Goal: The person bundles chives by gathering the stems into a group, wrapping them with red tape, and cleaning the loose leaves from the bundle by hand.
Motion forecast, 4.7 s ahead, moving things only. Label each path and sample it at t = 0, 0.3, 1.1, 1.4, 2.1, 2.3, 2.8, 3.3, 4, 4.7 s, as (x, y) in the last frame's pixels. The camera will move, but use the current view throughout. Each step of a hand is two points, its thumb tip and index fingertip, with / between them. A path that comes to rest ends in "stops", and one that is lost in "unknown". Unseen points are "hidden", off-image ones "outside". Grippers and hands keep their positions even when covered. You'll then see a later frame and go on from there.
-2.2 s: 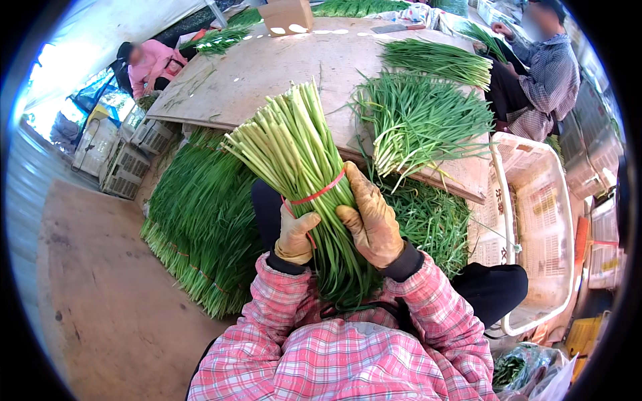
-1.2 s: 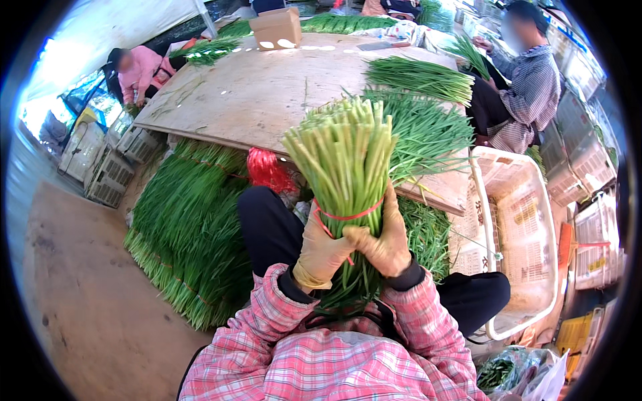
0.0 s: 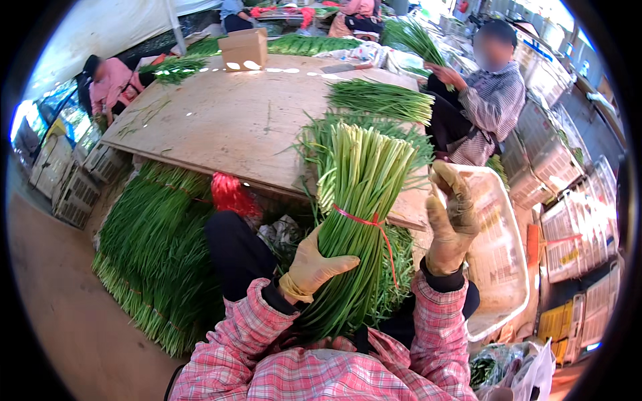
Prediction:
chive bundle tied with red tape: (359, 226) (377, 241) (313, 201) (246, 215) (249, 235) (247, 235) (242, 235) stops
left hand: (357, 262)/(354, 223) (374, 277)/(356, 230) (325, 224)/(306, 189) (216, 205)/(228, 195) (200, 218)/(210, 213) (200, 220)/(209, 215) (198, 223)/(209, 216) stops
right hand: (426, 201)/(444, 170) (407, 174)/(407, 159) (321, 270)/(352, 219) (348, 268)/(349, 250) (319, 256)/(321, 248) (320, 253)/(324, 249) (325, 236)/(323, 229) (314, 210)/(315, 209) (320, 243)/(322, 233) (305, 244)/(307, 241)

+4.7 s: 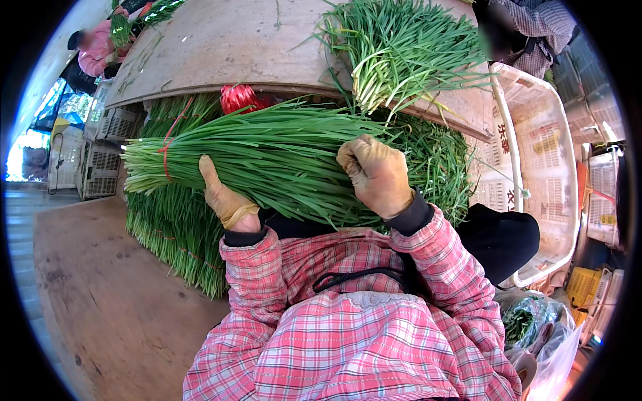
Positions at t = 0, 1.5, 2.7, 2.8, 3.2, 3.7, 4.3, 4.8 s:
chive bundle tied with red tape: (261, 158) (262, 156) (267, 143) (265, 142) (261, 146) (264, 142) stops
left hand: (202, 160)/(217, 144) (205, 154)/(218, 140) (206, 142)/(218, 136) (206, 142)/(219, 137) (208, 142)/(218, 135) (205, 142)/(220, 132) (205, 143)/(222, 138) (211, 142)/(222, 141)
right hand: (342, 161)/(346, 155) (340, 159)/(344, 154) (330, 202)/(331, 192) (317, 193)/(321, 186) (340, 184)/(343, 186) (300, 216)/(307, 207) (334, 168)/(325, 153) (321, 181)/(324, 170)

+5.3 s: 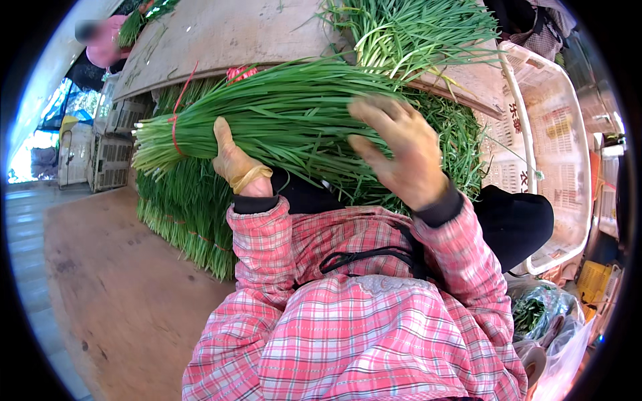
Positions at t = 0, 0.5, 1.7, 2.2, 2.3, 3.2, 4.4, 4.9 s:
chive bundle tied with red tape: (271, 118) (279, 120) (278, 125) (282, 124) (281, 123) (273, 140) (274, 146) (274, 152)
left hand: (215, 122)/(229, 119) (214, 127)/(230, 118) (217, 135)/(232, 125) (224, 133)/(230, 122) (232, 133)/(230, 124) (212, 155)/(233, 131) (220, 160)/(235, 137) (200, 169)/(216, 141)
right hand: (355, 145)/(361, 116) (341, 192)/(330, 156) (373, 130)/(365, 127) (340, 127)/(346, 114) (339, 128)/(343, 119) (351, 94)/(354, 88) (342, 201)/(339, 196) (465, 148)/(471, 138)

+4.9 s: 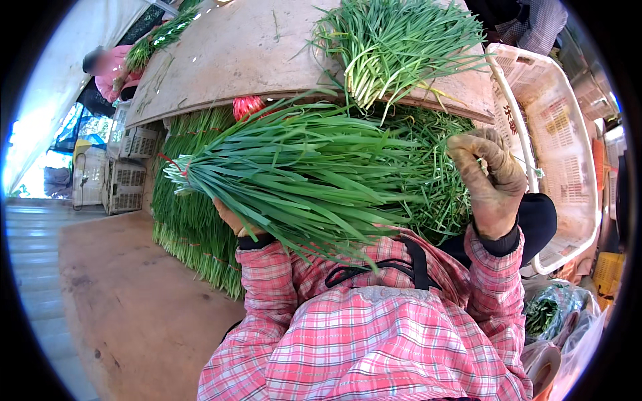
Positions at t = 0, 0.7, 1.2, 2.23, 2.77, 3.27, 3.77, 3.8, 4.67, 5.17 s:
chive bundle tied with red tape: (281, 175) (283, 175) (288, 172) (290, 169) (292, 168) (289, 165) (289, 155) (290, 154) (282, 164) (227, 235)
left hand: (213, 193)/(227, 167) (219, 185)/(234, 162) (216, 182)/(234, 160) (221, 176)/(237, 157) (218, 176)/(235, 156) (219, 173)/(236, 153) (222, 164)/(239, 146) (223, 164)/(239, 146) (214, 176)/(231, 156) (192, 199)/(208, 176)
right hand: (449, 156)/(452, 146) (352, 143)/(353, 140) (427, 150)/(434, 139) (381, 119)/(380, 118) (397, 84)/(395, 90) (345, 117)/(345, 114) (399, 176)/(403, 167) (388, 181)/(395, 172) (409, 158)/(407, 150) (412, 178)/(407, 171)

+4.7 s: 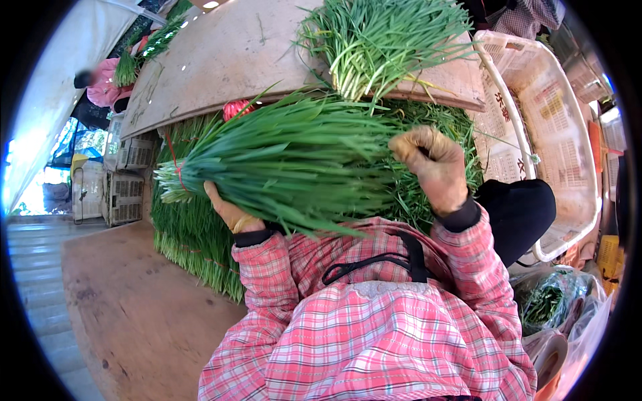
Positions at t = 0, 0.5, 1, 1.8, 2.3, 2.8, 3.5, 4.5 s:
chive bundle tied with red tape: (273, 165) (221, 240) (194, 186) (132, 236) (220, 180) (221, 164) (214, 170) (191, 158)
left hand: (207, 182)/(223, 161) (187, 205)/(201, 182) (228, 199)/(226, 175) (141, 251)/(122, 242) (228, 168)/(215, 155) (233, 159)/(218, 145) (228, 171)/(203, 156) (222, 131)/(224, 129)
right hand: (398, 151)/(395, 143) (402, 171)/(398, 165) (239, 148)/(246, 93) (281, 180)/(275, 157) (342, 152)/(340, 140) (332, 165)/(332, 156) (359, 165)/(356, 159) (353, 190)/(359, 188)

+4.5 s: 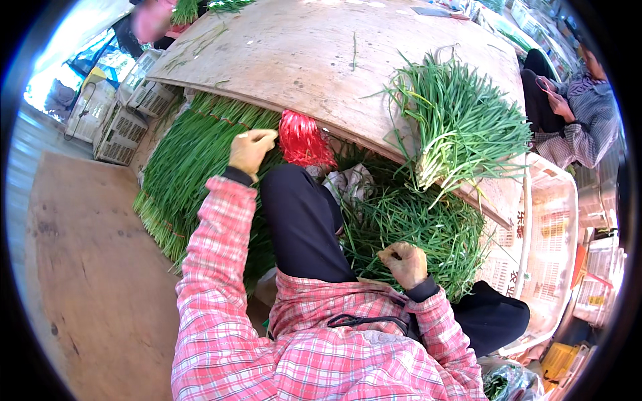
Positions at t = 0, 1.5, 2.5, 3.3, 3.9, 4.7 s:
strip of red tape: hidden hidden (312, 150) (313, 148) (318, 232) (328, 116)
left hand: (272, 136)/(274, 135) (312, 160)/(323, 149) (315, 153)/(315, 163) (307, 153)/(311, 166) (296, 235)/(301, 245) (286, 81)/(283, 85)
right hand: (381, 256)/(385, 255) (335, 136)/(332, 140) (333, 141)/(325, 141) (312, 155)/(312, 150) (341, 232)/(342, 225) (390, 215)/(389, 202)

